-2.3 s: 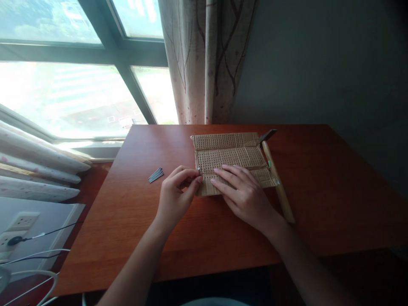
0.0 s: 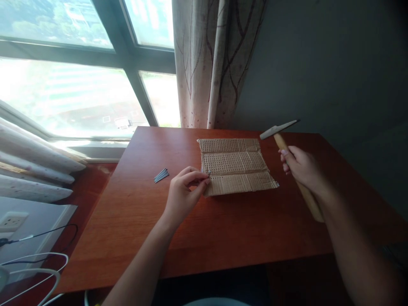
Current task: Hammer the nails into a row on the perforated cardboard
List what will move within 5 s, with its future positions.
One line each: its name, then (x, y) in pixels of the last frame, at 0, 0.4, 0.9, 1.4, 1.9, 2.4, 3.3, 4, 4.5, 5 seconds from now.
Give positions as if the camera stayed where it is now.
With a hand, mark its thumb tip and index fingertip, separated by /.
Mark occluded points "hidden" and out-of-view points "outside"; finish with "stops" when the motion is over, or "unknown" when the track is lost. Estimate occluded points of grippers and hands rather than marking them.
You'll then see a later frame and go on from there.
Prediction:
wooden-handled hammer: (285, 150) (245, 167) (234, 167) (236, 164) (235, 167) (233, 169) (232, 172) (237, 170) (231, 174) (234, 174)
right hand: (280, 152)/(280, 160) (253, 172)/(267, 186) (240, 171)/(255, 183) (243, 172)/(254, 183) (242, 174)/(252, 183) (240, 176)/(247, 183) (238, 178)/(243, 185) (243, 177)/(248, 185) (236, 181)/(242, 187) (239, 180)/(243, 187)

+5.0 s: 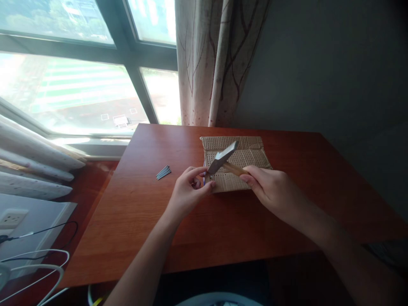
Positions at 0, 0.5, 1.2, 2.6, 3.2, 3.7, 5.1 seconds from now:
wooden-handled hammer: (237, 171) (330, 153) (338, 162) (370, 181) (371, 182) (371, 181) (367, 185)
small steel nail: hidden hidden hidden hidden hidden (165, 171) (210, 167)
left hand: (215, 183)/(212, 173) (216, 183)/(213, 172) (214, 181)/(213, 171) (166, 176)/(163, 176) (166, 174)/(163, 178) (167, 174)/(163, 175) (212, 172)/(210, 170)
right hand: (242, 176)/(245, 184) (303, 143)/(303, 165) (309, 154)/(304, 167) (345, 166)/(336, 185) (342, 168)/(335, 186) (343, 168)/(335, 186) (341, 172)/(336, 187)

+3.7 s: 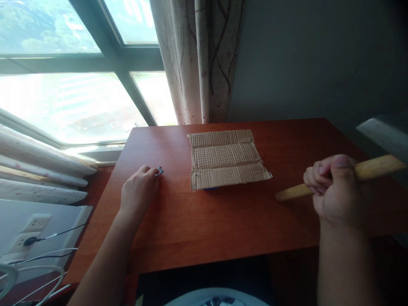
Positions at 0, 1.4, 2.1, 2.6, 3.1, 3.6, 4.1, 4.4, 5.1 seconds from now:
wooden-handled hammer: (363, 170) (359, 174) (359, 175) (359, 175) (281, 171) (228, 164) (221, 163) (222, 156) (220, 162)
small steel nail: (158, 173) (195, 166) (197, 167) stops
left hand: (159, 175)/(157, 177) (197, 171)/(196, 168) (197, 173)/(197, 170) (197, 173)/(197, 170) (200, 175)/(200, 173) stops
right hand: (331, 157)/(325, 177) (330, 161)/(326, 179) (330, 161)/(325, 179) (328, 160)/(326, 179) (263, 174)/(268, 182) (221, 172)/(237, 182) (215, 171)/(235, 182) (216, 166)/(232, 178) (216, 170)/(234, 181)

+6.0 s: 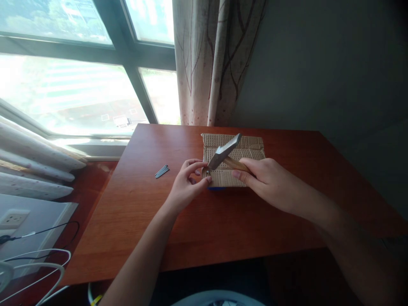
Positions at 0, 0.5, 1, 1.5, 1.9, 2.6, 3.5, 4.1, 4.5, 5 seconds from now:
wooden-handled hammer: (237, 165) (233, 163) (229, 161) (232, 162) (234, 161) (233, 162) (235, 159) (235, 158) (235, 154) (230, 160)
right hand: (233, 172)/(248, 183) (228, 170)/(245, 179) (228, 169)/(244, 179) (230, 168)/(244, 178) (230, 166)/(248, 177) (229, 169)/(245, 179) (232, 166)/(246, 176) (231, 165)/(246, 176) (230, 162)/(248, 173) (225, 166)/(242, 176)

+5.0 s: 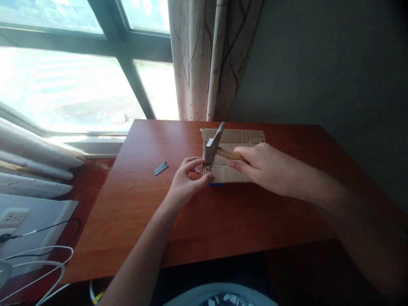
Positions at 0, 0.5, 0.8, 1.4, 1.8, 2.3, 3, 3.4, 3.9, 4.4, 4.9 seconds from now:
wooden-handled hammer: (230, 155) (232, 154) (232, 155) (236, 151) (233, 155) (231, 155) (234, 157) (244, 156) (247, 162) (240, 163) (235, 167)
right hand: (226, 161)/(243, 172) (228, 162)/(244, 172) (228, 161)/(244, 172) (232, 159)/(251, 168) (229, 162)/(247, 173) (229, 161)/(248, 170) (230, 163)/(246, 174) (239, 163)/(249, 174) (244, 167)/(254, 176) (235, 169)/(249, 179) (233, 172)/(245, 182)

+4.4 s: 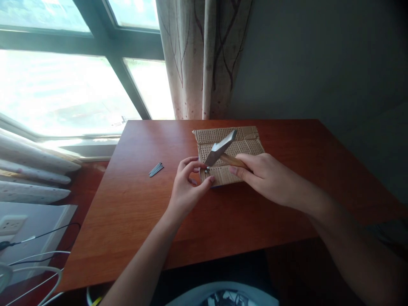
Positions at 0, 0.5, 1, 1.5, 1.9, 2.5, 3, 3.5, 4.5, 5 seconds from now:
wooden-handled hammer: (235, 162) (230, 166) (253, 154) (281, 155) (278, 154) (275, 153) stops
left hand: (213, 178)/(207, 170) (213, 178)/(207, 170) (212, 177)/(208, 171) (208, 175)/(209, 171) (208, 175)/(210, 171) (203, 167)/(199, 158) (203, 169)/(199, 159) (202, 168)/(199, 166) (210, 184)/(214, 167) (212, 185)/(213, 167)
right hand: (230, 169)/(244, 178) (228, 172)/(240, 182) (245, 160)/(257, 171) (266, 155)/(274, 162) (262, 158)/(270, 161) stops

